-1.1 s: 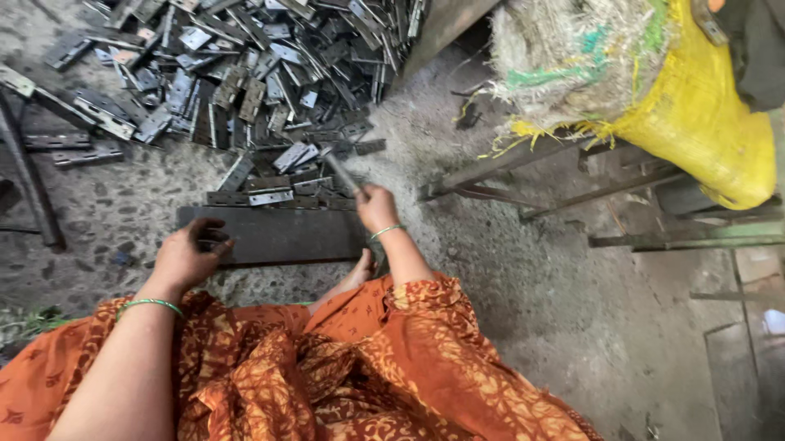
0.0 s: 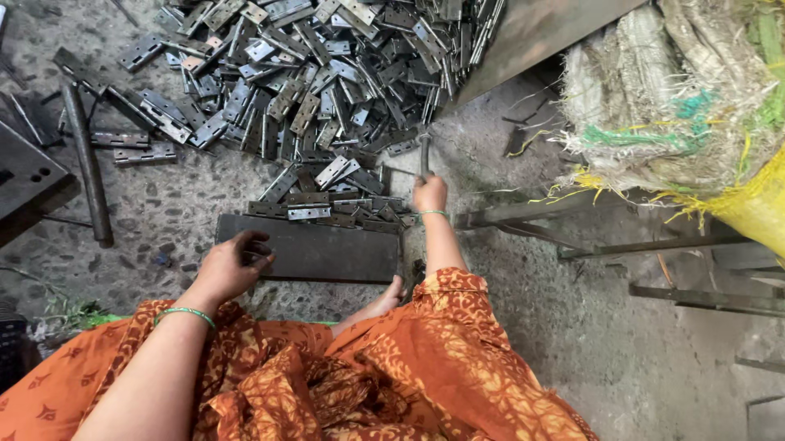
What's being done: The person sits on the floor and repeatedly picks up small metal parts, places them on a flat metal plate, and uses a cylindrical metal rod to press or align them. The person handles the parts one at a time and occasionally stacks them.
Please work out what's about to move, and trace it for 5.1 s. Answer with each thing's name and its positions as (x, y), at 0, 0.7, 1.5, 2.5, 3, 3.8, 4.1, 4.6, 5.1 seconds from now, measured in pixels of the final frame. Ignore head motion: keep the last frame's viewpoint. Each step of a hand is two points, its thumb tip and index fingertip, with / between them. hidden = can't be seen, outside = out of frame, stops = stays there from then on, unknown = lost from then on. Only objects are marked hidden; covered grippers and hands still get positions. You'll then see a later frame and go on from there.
cylindrical metal rod: (424, 159) (430, 159) (367, 173) (396, 154) (386, 162) (393, 111) (383, 173) (439, 142) (392, 167)
right hand: (415, 172)/(419, 175) (419, 163)/(422, 170) (374, 198)/(382, 191) (390, 168)/(391, 166) (396, 177)/(400, 169) (399, 145)/(400, 137) (396, 201)/(396, 182) (431, 160)/(435, 162) (393, 191)/(399, 184)

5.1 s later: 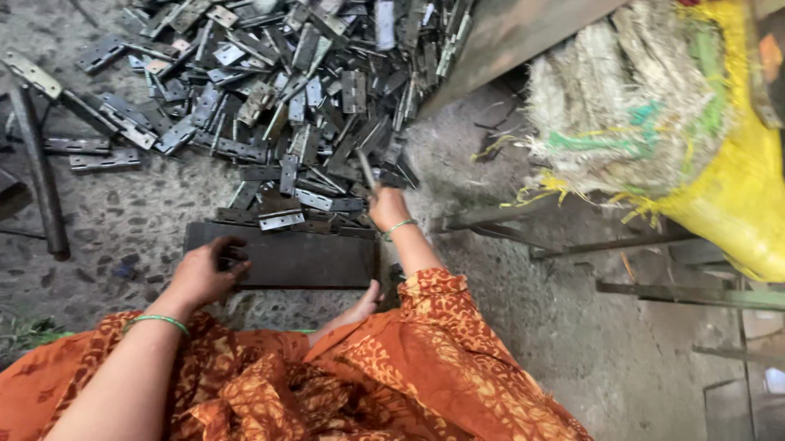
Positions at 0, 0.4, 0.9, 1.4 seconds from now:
cylindrical metal rod: (367, 172) (345, 191) (416, 181) (380, 201)
right hand: (369, 195)/(374, 188) (362, 216)/(364, 199) (407, 198)/(411, 198) (377, 210)/(378, 203)

